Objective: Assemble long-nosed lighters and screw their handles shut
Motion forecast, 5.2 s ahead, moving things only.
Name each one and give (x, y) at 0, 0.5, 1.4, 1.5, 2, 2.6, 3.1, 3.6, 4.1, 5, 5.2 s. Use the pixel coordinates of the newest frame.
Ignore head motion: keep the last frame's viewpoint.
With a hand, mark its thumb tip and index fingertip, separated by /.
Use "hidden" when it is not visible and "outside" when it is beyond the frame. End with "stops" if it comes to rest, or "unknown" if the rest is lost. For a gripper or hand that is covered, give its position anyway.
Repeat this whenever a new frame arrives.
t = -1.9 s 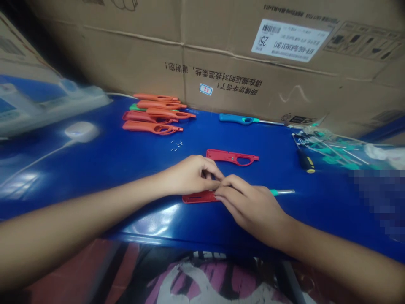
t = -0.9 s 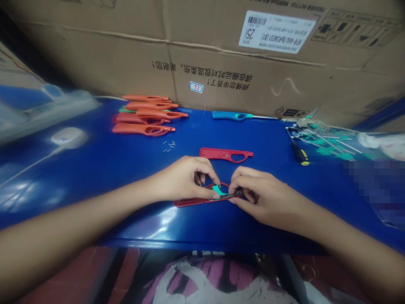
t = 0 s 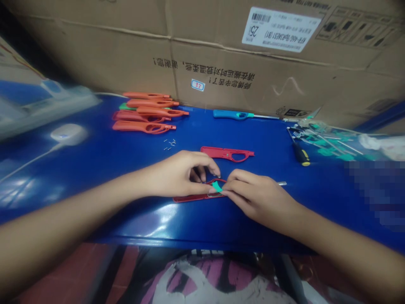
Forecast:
left hand: (217, 192)/(221, 182) (210, 187)/(213, 192) (211, 185)/(201, 194) (211, 186)/(202, 193) (210, 185)/(207, 191) (210, 196)/(211, 196) (211, 199)/(210, 200) (206, 178)/(209, 178) (203, 185)/(204, 184) (206, 187)/(209, 182) (206, 187)/(208, 181)
right hand: (227, 192)/(224, 194) (226, 192)/(226, 195) (224, 188)/(226, 192) (224, 188)/(226, 191) (224, 187)/(226, 191) (224, 189)/(224, 193) (228, 194)/(223, 195) (227, 197)/(222, 196) (225, 198)/(222, 196) (222, 196)/(219, 196) (228, 184)/(231, 184)

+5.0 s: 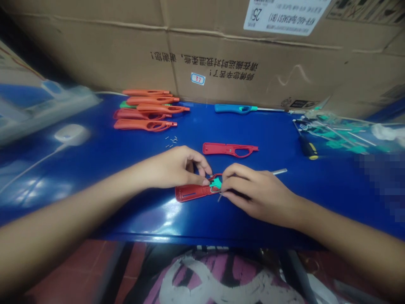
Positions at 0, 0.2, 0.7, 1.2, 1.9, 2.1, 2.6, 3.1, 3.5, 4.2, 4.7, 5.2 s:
red lighter body with green trigger and metal nozzle: (213, 188) (213, 187) (213, 187) (217, 193) (220, 187) (219, 183) (221, 182) (225, 178) (227, 174) (243, 174) (240, 172) (237, 172)
left hand: (210, 184)/(212, 179) (210, 184)/(212, 178) (210, 184)/(212, 178) (222, 188)/(217, 178) (219, 185)/(218, 177) (219, 181)/(219, 174) (220, 184)/(225, 172) (217, 180)/(225, 173) (207, 177)/(226, 165) (208, 175)/(236, 167) (207, 176)/(233, 173) (210, 176)/(230, 170)
right hand: (226, 193)/(222, 192) (231, 181)/(235, 180) (232, 180)/(236, 178) (236, 184)/(236, 187) (238, 184)/(237, 187) (236, 183)/(236, 185) (229, 180)/(234, 182) (233, 179)/(227, 176) (233, 178)/(230, 176) (329, 114)/(326, 106) (310, 113)/(313, 106) (292, 113)/(295, 111)

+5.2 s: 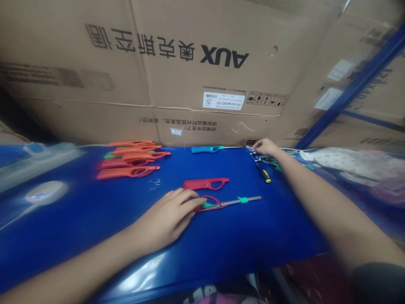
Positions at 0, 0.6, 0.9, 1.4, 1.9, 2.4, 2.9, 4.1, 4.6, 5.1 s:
red lighter body with green trigger and metal nozzle: (210, 204) (206, 211) (206, 211) (202, 210) (200, 209) (202, 208) (201, 208) (206, 208) stops
small clear gas tank with white valve: hidden (221, 160) (198, 188) (188, 193) (187, 195) (191, 197) (193, 200) (193, 203) (194, 204) (195, 207)
left hand: (192, 212)/(208, 203) (204, 197)/(204, 180) (206, 191)/(213, 188) (202, 198)/(201, 194) (200, 194)/(196, 192) (201, 195)/(202, 195) (200, 198)/(203, 196) (200, 207)/(205, 200) (200, 209)/(210, 197) (201, 211)/(211, 201)
right hand: (249, 149)/(251, 147) (221, 165)/(222, 163) (201, 195)/(200, 192) (210, 210)/(206, 206) (205, 211)/(209, 210) (205, 210)/(209, 208) (204, 210)/(208, 208) (206, 203)/(202, 203) (206, 205)/(203, 206) (205, 205)/(208, 210)

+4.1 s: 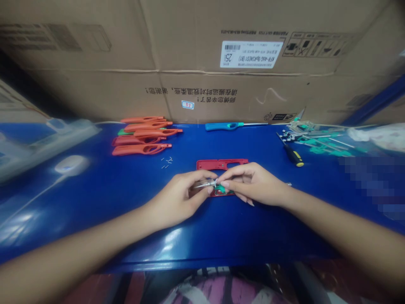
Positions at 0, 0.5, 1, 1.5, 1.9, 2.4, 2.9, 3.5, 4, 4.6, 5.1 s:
right hand: (221, 186)/(216, 185) (220, 188)/(217, 188) (219, 188)/(223, 193) (217, 188)/(222, 191) (219, 183)/(224, 187) (217, 186)/(225, 187) (217, 186)/(224, 186) stops

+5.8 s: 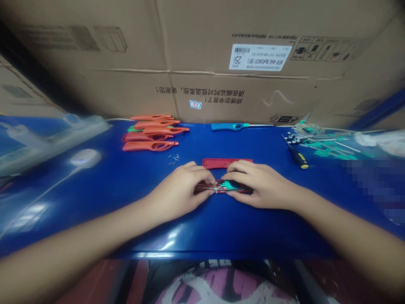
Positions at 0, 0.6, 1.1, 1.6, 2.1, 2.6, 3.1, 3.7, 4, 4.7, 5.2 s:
left hand: (214, 191)/(217, 188) (207, 190)/(210, 189) (204, 190)/(209, 186) (216, 195)/(222, 191) (217, 192)/(224, 190) (217, 192)/(226, 191) (216, 193)/(229, 192) (217, 193)/(228, 192) (216, 193)/(228, 191) stops
right hand: (232, 193)/(223, 182) (233, 192)/(224, 182) (236, 193)/(226, 182) (237, 190)/(232, 190) (239, 188)/(231, 189) (238, 189)/(231, 191) (239, 187)/(234, 189) (242, 185)/(235, 188) (242, 186)/(236, 189) (239, 187)/(237, 191) (237, 188)/(235, 190)

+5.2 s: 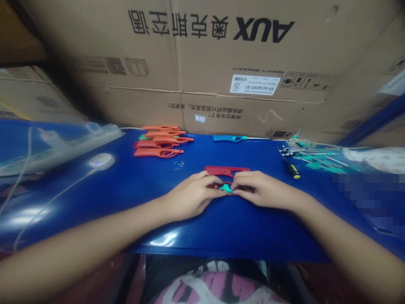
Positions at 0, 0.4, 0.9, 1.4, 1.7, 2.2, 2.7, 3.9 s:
red handle cover half: (227, 171) (227, 171) (227, 171) (227, 169) (234, 159) (228, 168) (225, 180) (225, 182)
left hand: (215, 195)/(229, 195) (215, 194)/(229, 195) (208, 199)/(223, 187) (206, 192)/(206, 191) (208, 190)/(208, 188) (212, 177)/(218, 160) (213, 188)/(217, 177) (214, 190)/(217, 179)
right hand: (235, 192)/(234, 195) (234, 191)/(233, 194) (241, 181)/(236, 179) (243, 176)/(245, 176) (246, 162)/(247, 164) (242, 162)/(236, 163) (238, 191)/(231, 179) (238, 189)/(229, 178)

